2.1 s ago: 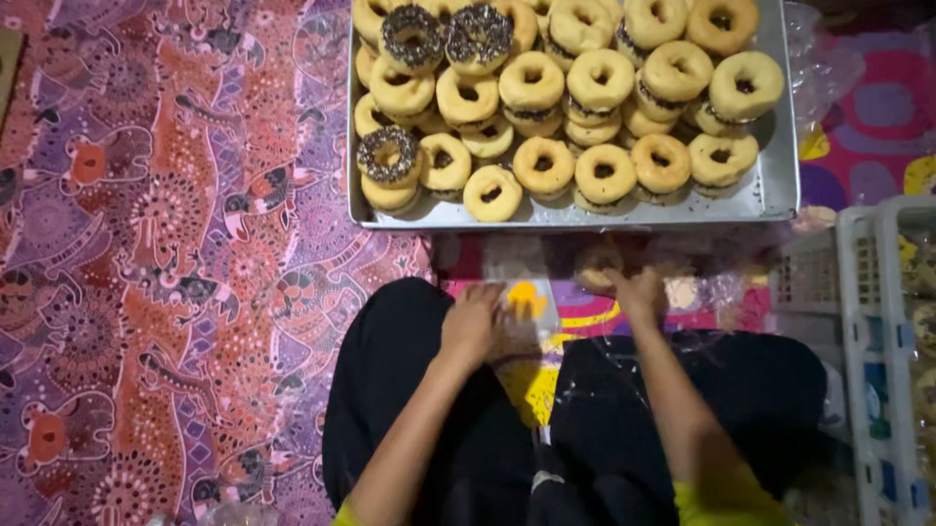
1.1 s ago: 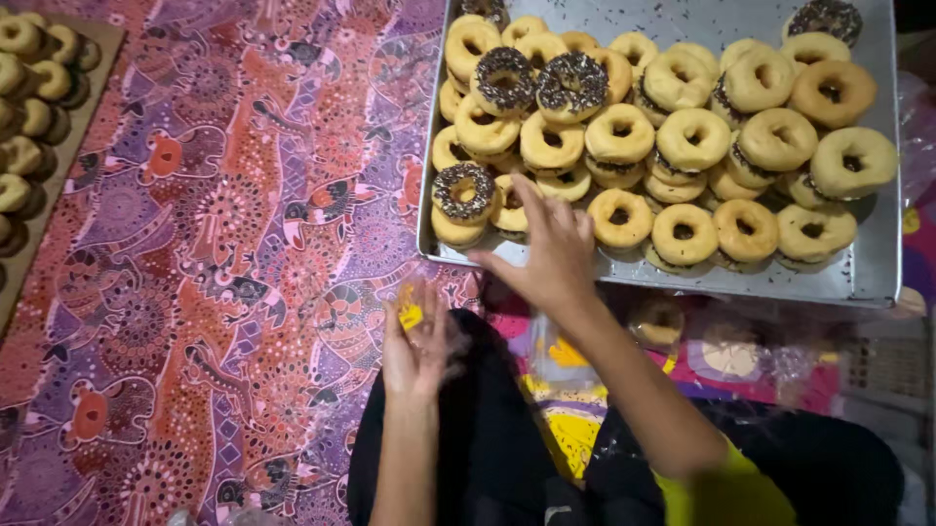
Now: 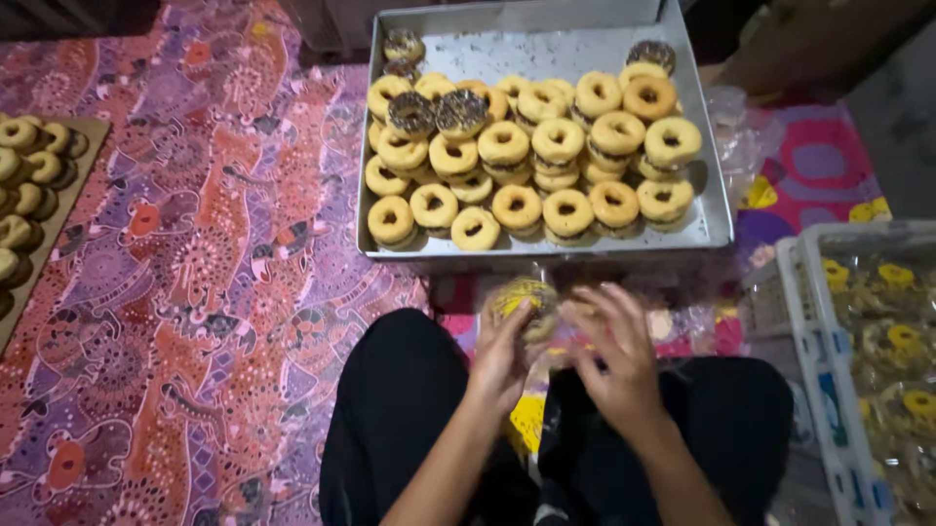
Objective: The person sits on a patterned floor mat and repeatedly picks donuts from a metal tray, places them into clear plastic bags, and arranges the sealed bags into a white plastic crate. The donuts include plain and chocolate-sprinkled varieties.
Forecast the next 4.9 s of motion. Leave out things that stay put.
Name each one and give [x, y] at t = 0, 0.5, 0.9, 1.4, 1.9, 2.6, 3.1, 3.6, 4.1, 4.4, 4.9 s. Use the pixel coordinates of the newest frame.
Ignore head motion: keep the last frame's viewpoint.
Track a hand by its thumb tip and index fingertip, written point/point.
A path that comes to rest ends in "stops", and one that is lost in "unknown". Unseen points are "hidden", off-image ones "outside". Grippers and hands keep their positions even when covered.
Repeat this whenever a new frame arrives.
donut in sealed clear bag: [575, 285] [575, 285] [575, 285] [575, 285] [575, 285] [588, 303] [545, 338] outside outside outside outside
chocolate-sprinkled donut: [522, 310] [584, 430] [579, 441] [533, 439] [412, 380] [588, 295] [536, 326] outside outside stops
clear bag with yellow logo: [522, 307] [584, 418] [578, 433] [533, 439] [411, 382] [588, 295] [537, 326] outside outside stops
left hand: [524, 315]/[513, 297] [572, 407]/[575, 399] [571, 413]/[575, 408] [499, 395]/[542, 379] [394, 396]/[391, 385] [571, 293]/[563, 290] [530, 326]/[538, 329] [612, 407]/[659, 446] [515, 388]/[548, 395] [514, 386]/[541, 394] [473, 389]/[496, 393]
right hand: [575, 346]/[574, 319] [601, 397]/[598, 372] [594, 425]/[587, 395] [540, 476]/[528, 415] [453, 401]/[452, 394] [591, 305]/[600, 303] [610, 365]/[594, 318] outside outside outside outside

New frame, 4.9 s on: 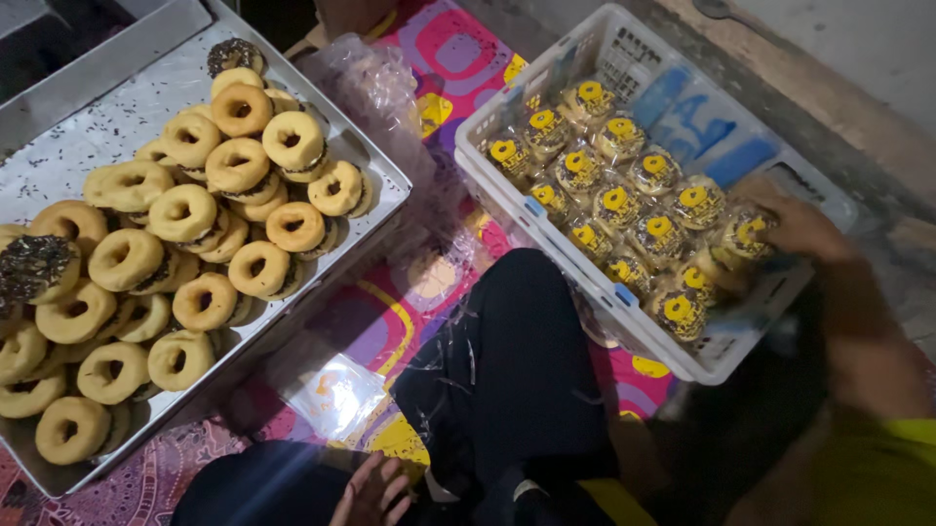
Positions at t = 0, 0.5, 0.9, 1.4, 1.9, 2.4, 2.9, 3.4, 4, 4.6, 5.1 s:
golden donut with sprinkled side: [292, 139] [292, 139] [292, 139] [292, 139] [292, 137] [376, 403] [350, 402] [423, 473] outside [305, 520] [379, 317]
clear bag with yellow logo: hidden hidden hidden [339, 397] [277, 432] [362, 377] [357, 386] [426, 451] outside [309, 521] [379, 317]
left hand: [349, 481]/[380, 455] [312, 452]/[301, 437] [350, 418]/[301, 395] [282, 417]/[252, 417] [225, 451]/[254, 414] [264, 390]/[290, 358] [331, 401]/[342, 380] [365, 460]/[377, 442] outside/[310, 511] outside [349, 422]/[304, 400]
right hand: [745, 235]/[740, 197] [643, 229]/[646, 213] [324, 391]/[322, 382] [328, 393]/[314, 371] [281, 152]/[297, 136] [409, 370]/[384, 369] [370, 433]/[354, 378] [386, 461]/[353, 448] outside/[361, 506] [317, 508]/[312, 480] [323, 399]/[333, 384]

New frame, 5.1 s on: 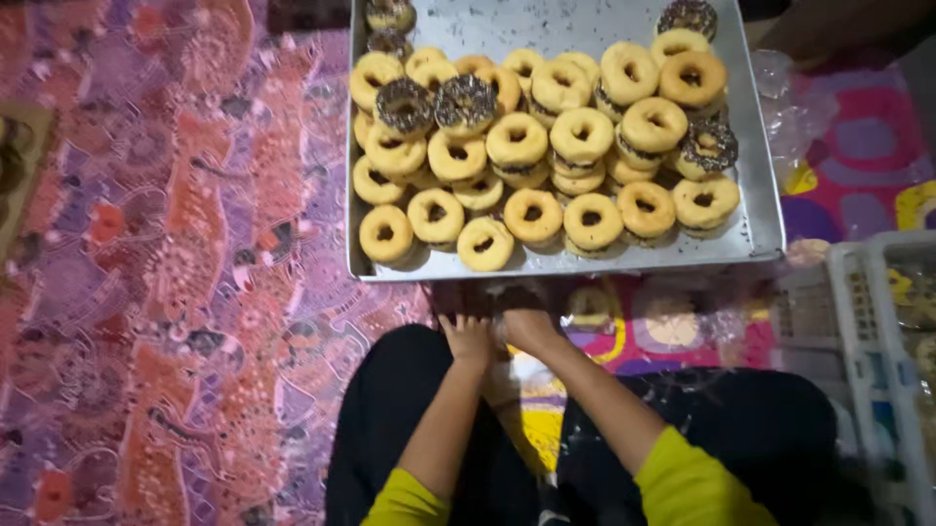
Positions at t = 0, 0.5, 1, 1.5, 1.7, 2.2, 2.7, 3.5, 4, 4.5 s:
golden donut with sprinkled side: [654, 124] [654, 124] [669, 113] [591, 401] [582, 380] [611, 472] outside [552, 500] [472, 418] [600, 307]
clear bag with yellow logo: hidden [512, 322] [484, 323] [579, 356] [573, 355] [609, 453] outside [551, 493] [472, 420] [600, 307]
left hand: [509, 361]/[488, 314] [485, 316]/[478, 306] [462, 315]/[485, 307] [579, 354]/[574, 321] [587, 362]/[578, 334] [594, 417]/[607, 401] [600, 508]/[608, 496] [516, 447]/[526, 446] [450, 443]/[447, 425] [513, 344]/[497, 304]
right hand: [501, 325]/[513, 320] [523, 372]/[512, 337] [677, 149]/[688, 145] [631, 379]/[597, 354] [620, 410]/[630, 349] [661, 441]/[652, 415] [658, 510]/[648, 469] [571, 440]/[559, 435] [498, 416]/[501, 398] [515, 326]/[519, 320]

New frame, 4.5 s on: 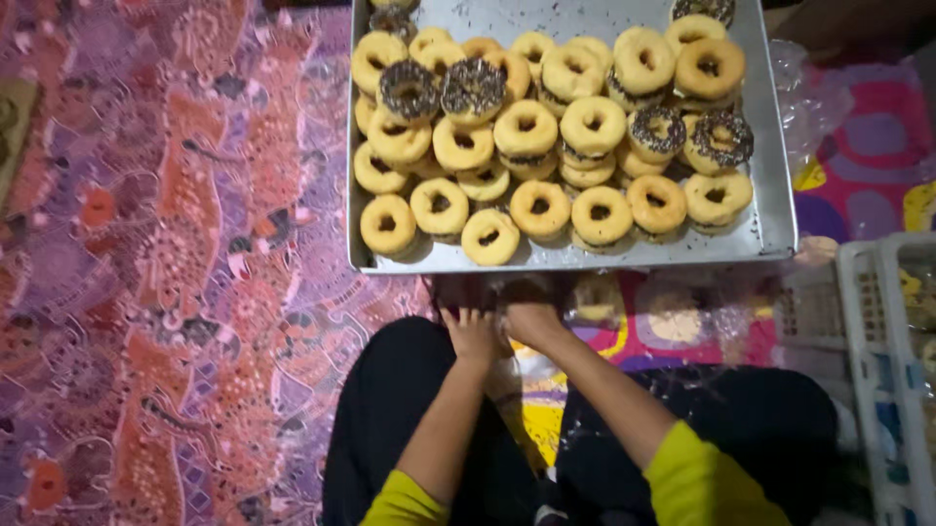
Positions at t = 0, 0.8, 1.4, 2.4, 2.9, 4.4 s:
golden donut with sprinkled side: [525, 127] [521, 147] [562, 393] [611, 473] hidden [563, 364]
clear bag with yellow logo: hidden [451, 335] [528, 338] [608, 457] hidden [562, 364]
left hand: [510, 340]/[493, 299] [416, 323]/[448, 308] [506, 331]/[529, 308] [584, 417]/[595, 400] outside [557, 362]/[562, 358]
right hand: [511, 321]/[515, 315] [543, 162]/[529, 149] [597, 379]/[567, 356] [637, 418]/[633, 399] [661, 490]/[638, 428] [649, 417]/[634, 371]

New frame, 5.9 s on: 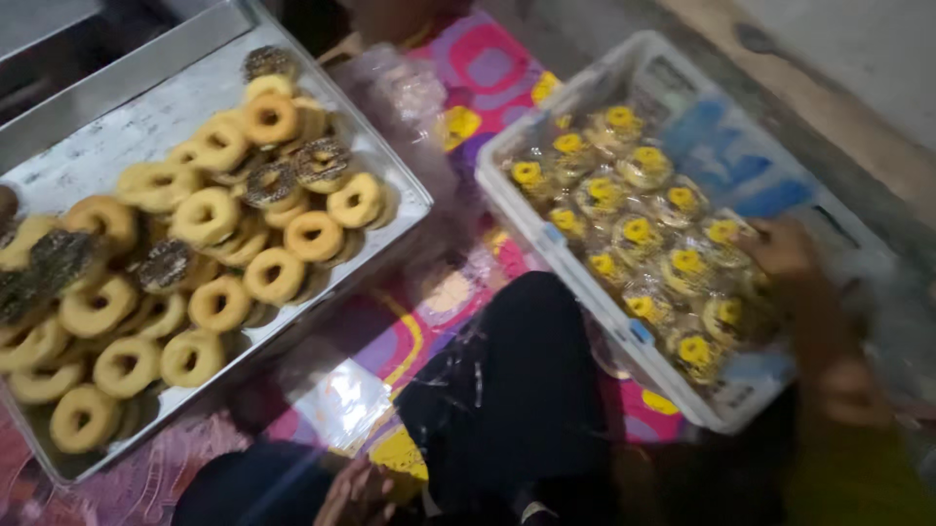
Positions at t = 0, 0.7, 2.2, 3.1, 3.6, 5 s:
chocolate-sprinkled donut: [64, 260] [64, 260] [258, 401] [303, 464] [326, 497] [371, 336]
clear bag with yellow logo: hidden hidden [248, 410] [295, 468] [318, 496] [371, 336]
left hand: [346, 476]/[363, 455] [348, 419]/[306, 398] [264, 397]/[258, 385] [392, 499]/[394, 468] outside/[271, 520] [349, 414]/[314, 384]
right hand: [738, 243]/[751, 226] [313, 394]/[309, 380] [295, 424]/[269, 354] [380, 433]/[361, 423] [328, 444]/[324, 445] [308, 403]/[310, 393]

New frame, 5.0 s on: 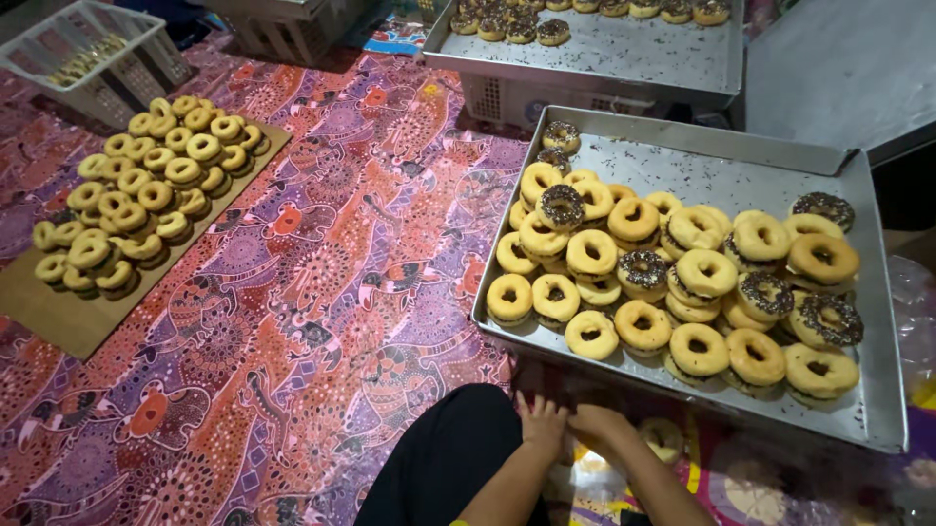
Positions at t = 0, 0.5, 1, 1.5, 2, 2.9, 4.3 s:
chocolate-sprinkled donut: [560, 206] [560, 206] [583, 236] [650, 462] outside outside [678, 456]
clear bag with yellow logo: hidden [498, 398] [513, 359] [630, 441] outside outside [678, 456]
left hand: [564, 465]/[563, 414] [489, 381]/[515, 376] [489, 348]/[513, 336] [639, 448]/[635, 427] [675, 525]/[686, 510] outside [563, 439]/[558, 410]
right hand: [561, 425]/[562, 418] [600, 388]/[592, 383] [567, 254]/[642, 191] [646, 496]/[758, 430] outside/[707, 503] outside [574, 440]/[573, 436]

